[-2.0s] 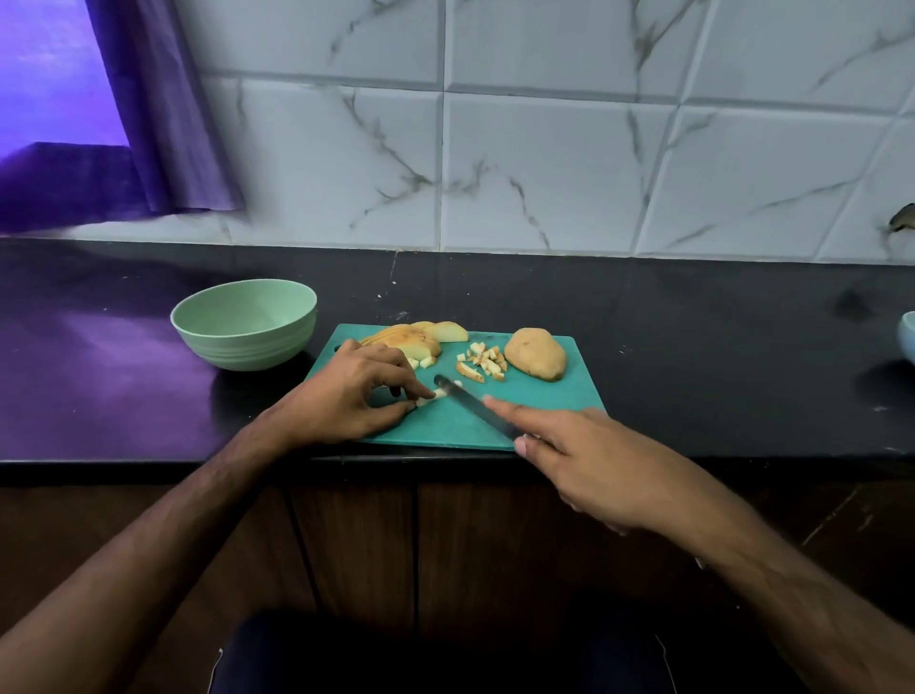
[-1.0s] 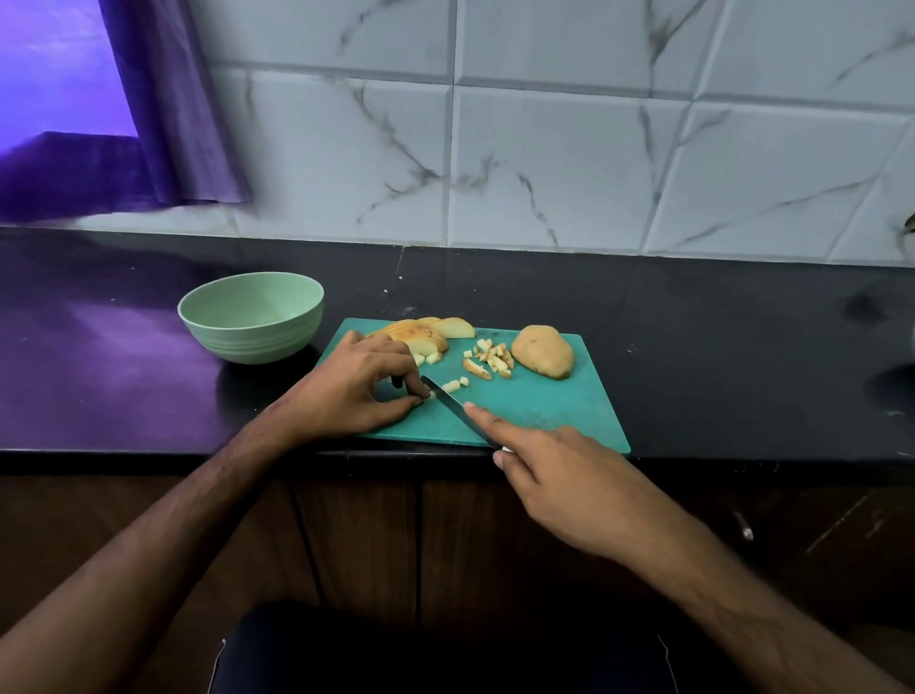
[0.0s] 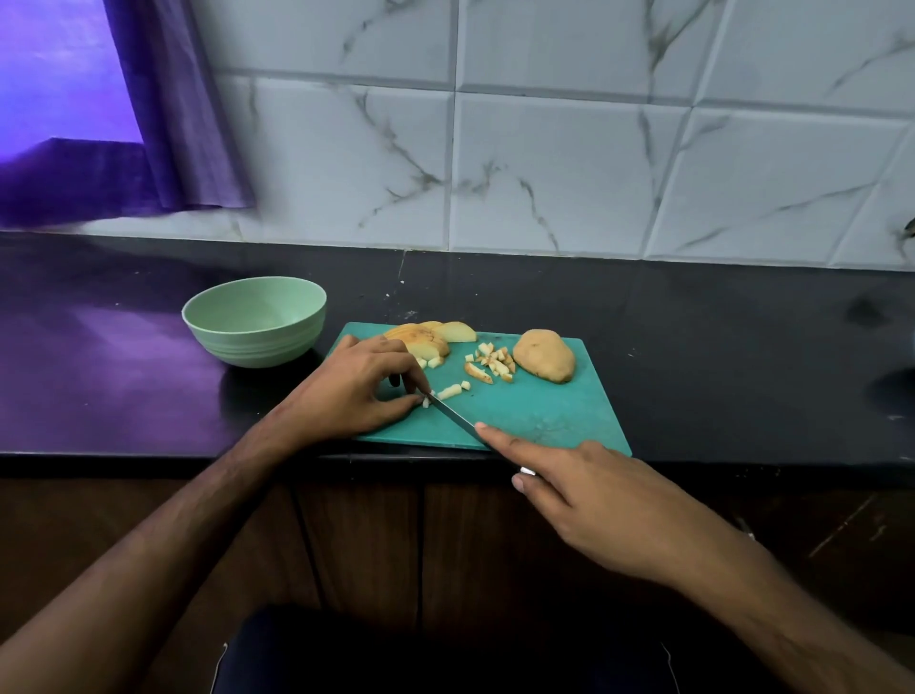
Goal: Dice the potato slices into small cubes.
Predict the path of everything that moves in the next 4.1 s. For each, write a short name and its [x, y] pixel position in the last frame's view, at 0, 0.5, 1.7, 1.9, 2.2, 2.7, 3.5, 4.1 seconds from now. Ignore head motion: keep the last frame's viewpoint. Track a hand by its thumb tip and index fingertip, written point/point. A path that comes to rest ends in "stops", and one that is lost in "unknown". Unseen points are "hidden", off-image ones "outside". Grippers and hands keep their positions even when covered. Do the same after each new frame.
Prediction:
kitchen knife with black handle: [493, 445] [505, 447] [541, 336] [541, 336] [537, 340] [530, 356] [526, 417] [518, 426]
short potato strip with skin: [478, 373] [478, 373] [478, 373] [474, 373] [454, 378] [455, 379] [455, 382] [450, 385]
small pale potato strip: [442, 395] [446, 391] hidden hidden [419, 369] stops
left hand: [422, 399]/[425, 392] [436, 400]/[435, 387] [461, 363]/[476, 357] [470, 371]/[465, 365] [455, 377]/[452, 373] [446, 383]/[449, 377] [448, 385]/[448, 379] [447, 387]/[441, 385]
right hand: [506, 463]/[466, 409] [518, 457]/[475, 406] [541, 338]/[536, 296] [541, 340]/[536, 297] [538, 340]/[530, 300] [526, 357]/[510, 307] [531, 423]/[494, 378] [519, 428]/[483, 383]

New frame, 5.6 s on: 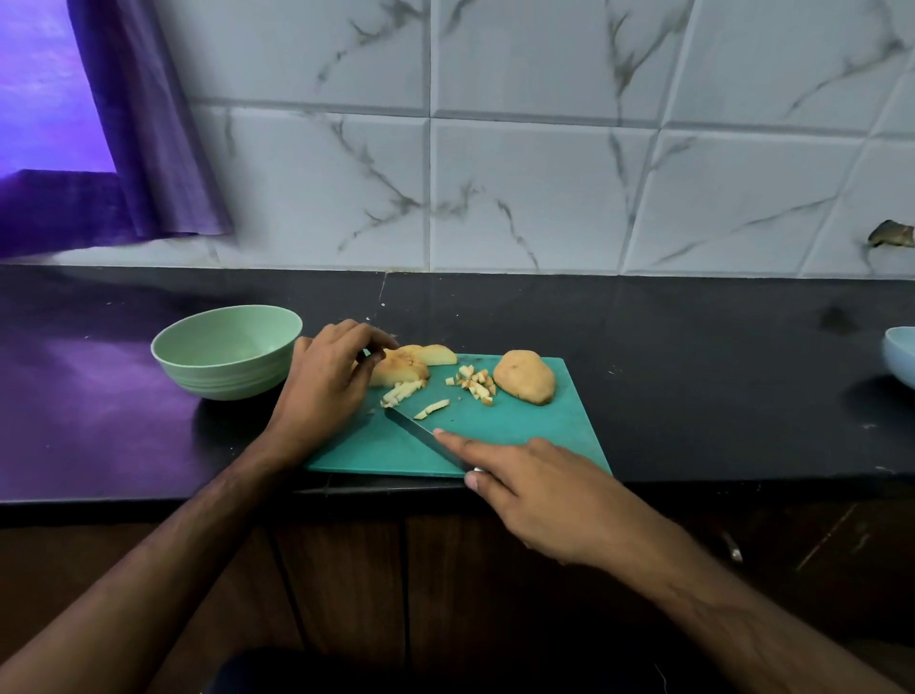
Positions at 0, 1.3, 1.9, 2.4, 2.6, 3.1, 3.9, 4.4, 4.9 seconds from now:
kitchen knife with black handle: [460, 462] [519, 417] [525, 423] [491, 390] [503, 398] [526, 427] [482, 420] [499, 416] [496, 423]
potato slice: [392, 362] [392, 362] [392, 362] [397, 363] [397, 364] [396, 361] [390, 356] [407, 389] [425, 399]
short potato strip with skin: [432, 409] [486, 404] hidden hidden hidden hidden hidden hidden hidden
small pale potato strip: [399, 393] [479, 377] hidden hidden hidden hidden hidden hidden hidden
left hand: [372, 358]/[393, 349] [381, 381]/[402, 363] [385, 383]/[398, 364] [383, 386]/[391, 370] [386, 384]/[391, 370] [387, 380]/[390, 370] [381, 359]/[392, 335] [383, 387]/[417, 377] [418, 406]/[419, 386]
right hand: [462, 462]/[429, 414] [516, 415]/[490, 376] [529, 421]/[500, 379] [492, 388]/[467, 345] [502, 394]/[477, 356] [525, 444]/[485, 402] [479, 428]/[441, 393] [500, 416]/[471, 380] [499, 415]/[470, 381]

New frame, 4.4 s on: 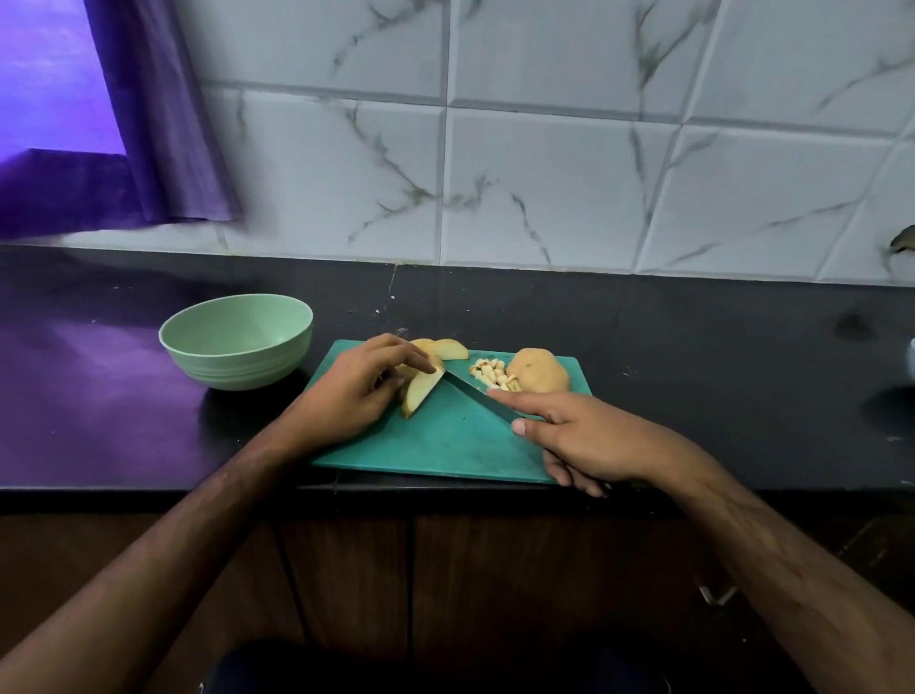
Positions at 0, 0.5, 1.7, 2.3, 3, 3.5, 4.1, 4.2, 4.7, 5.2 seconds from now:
kitchen knife with black handle: [513, 416] [510, 424] [488, 423] [528, 443] [548, 456] [527, 439] [489, 436] [486, 435] [477, 442] [494, 438]
potato slice: [422, 386] [439, 397] [452, 414] [453, 406] [455, 406] [449, 411] stops
left hand: [394, 382]/[429, 373] [430, 403]/[430, 382] [437, 410]/[431, 409] [435, 409]/[434, 407] [435, 409]/[441, 401] [434, 410]/[440, 404] [438, 410]/[433, 409] stops
right hand: [515, 417]/[485, 379] [514, 416]/[484, 379] [493, 421]/[456, 386] [530, 444]/[498, 396] [552, 459]/[513, 407] [533, 442]/[504, 385] [490, 436]/[466, 389] [485, 433]/[461, 390] [480, 455]/[459, 401] [501, 442]/[476, 389]

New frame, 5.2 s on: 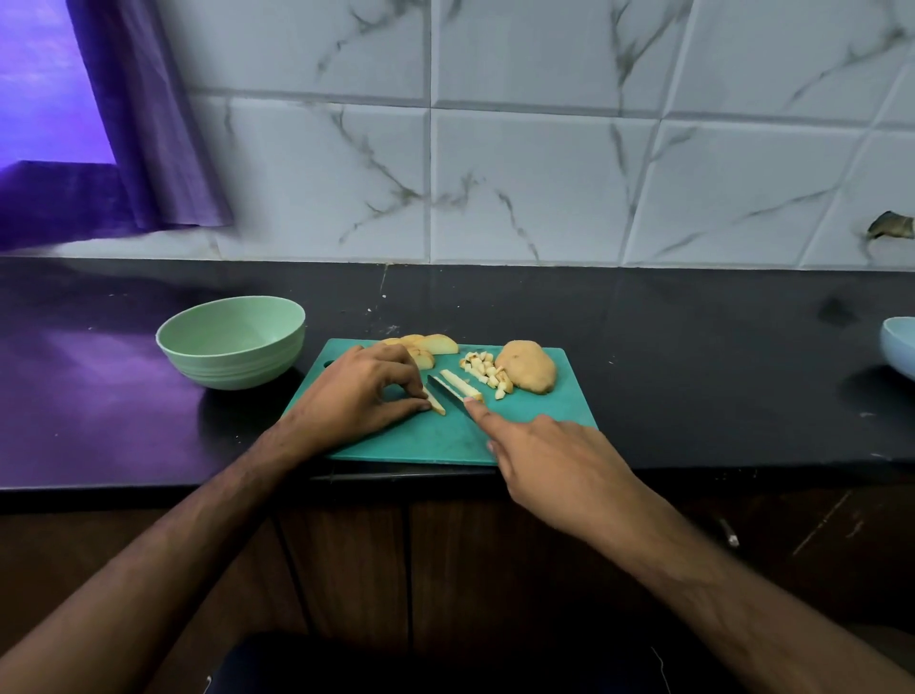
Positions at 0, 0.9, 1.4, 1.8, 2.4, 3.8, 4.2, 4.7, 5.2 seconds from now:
kitchen knife with black handle: [482, 425] [504, 433] [499, 425] [488, 438] [488, 434] [488, 422] [478, 441] [473, 439] [494, 426]
right hand: [488, 429]/[464, 379] [501, 434]/[473, 390] [499, 425]/[471, 382] [487, 441]/[459, 390] [488, 432]/[460, 386] [487, 422]/[456, 376] [478, 444]/[451, 396] [481, 447]/[444, 396] [497, 434]/[453, 398]

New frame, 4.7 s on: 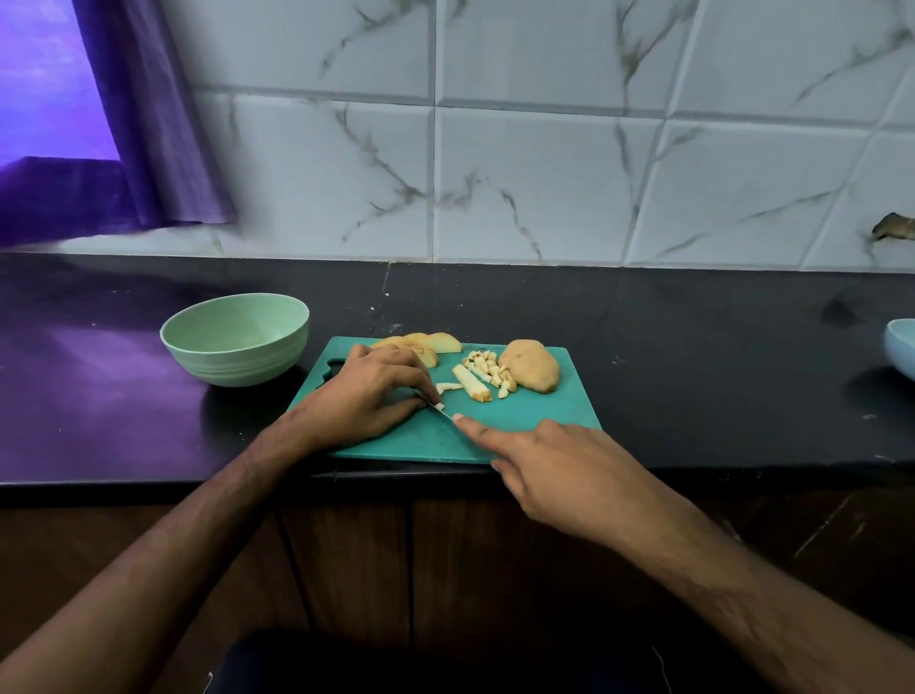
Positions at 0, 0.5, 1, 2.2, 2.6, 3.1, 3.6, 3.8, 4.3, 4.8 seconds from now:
kitchen knife with black handle: [478, 438] [499, 425] [561, 362] [553, 344] [552, 342] [551, 343] [552, 344] [553, 344] [551, 344] [519, 399]
long potato strip: [469, 385] [469, 385] [469, 385] [469, 385] [469, 385] [469, 386] [480, 399] [480, 406] [458, 397] [443, 399]
left hand: [426, 403]/[437, 403] [424, 401]/[444, 398] [443, 399]/[444, 377] [452, 376]/[458, 366] [449, 365]/[456, 351] [479, 392]/[466, 365] [446, 396]/[459, 392] [422, 378]/[437, 371] [438, 399]/[450, 390] [412, 412]/[447, 399]
right hand: [485, 445]/[448, 395] [501, 433]/[457, 397] [563, 363]/[536, 321] [554, 344]/[546, 302] [553, 345]/[546, 303] [553, 346]/[546, 302] [553, 344]/[545, 302] [553, 345]/[546, 302] [552, 346]/[542, 304] [517, 397]/[486, 357]

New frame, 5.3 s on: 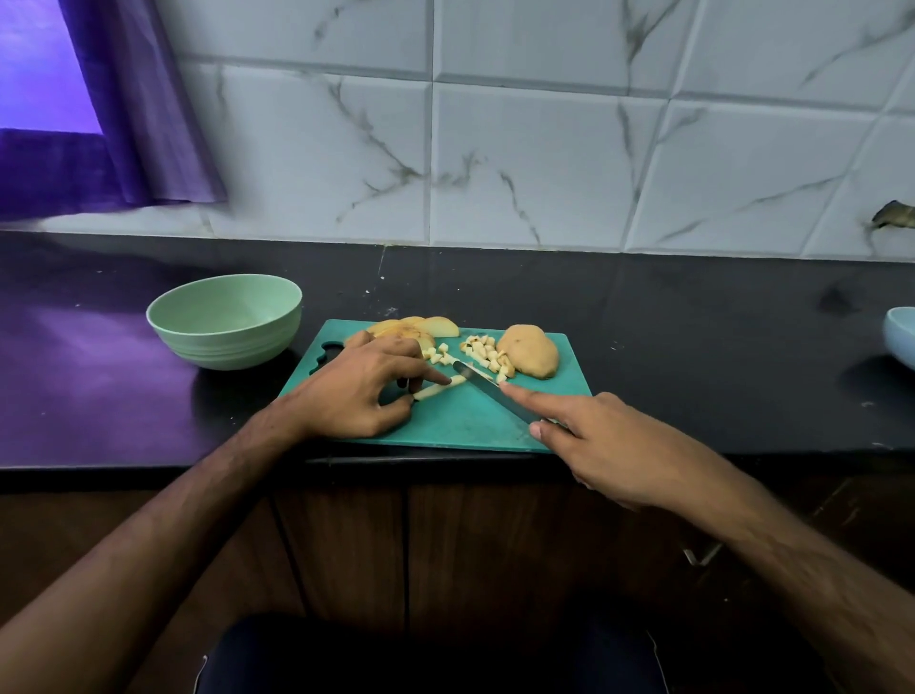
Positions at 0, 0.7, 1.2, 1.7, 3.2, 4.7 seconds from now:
kitchen knife with black handle: [528, 414] [531, 413] [526, 418] [522, 425] [486, 411] [473, 430]
left hand: [413, 398]/[448, 385] [414, 399]/[446, 385] [416, 400]/[444, 384] [418, 399]/[442, 387] [418, 400]/[425, 394] [423, 395]/[404, 392]
right hand: [524, 415]/[491, 374] [527, 410]/[495, 371] [518, 416]/[483, 376] [521, 425]/[485, 380] [487, 412]/[459, 369] [474, 438]/[449, 385]

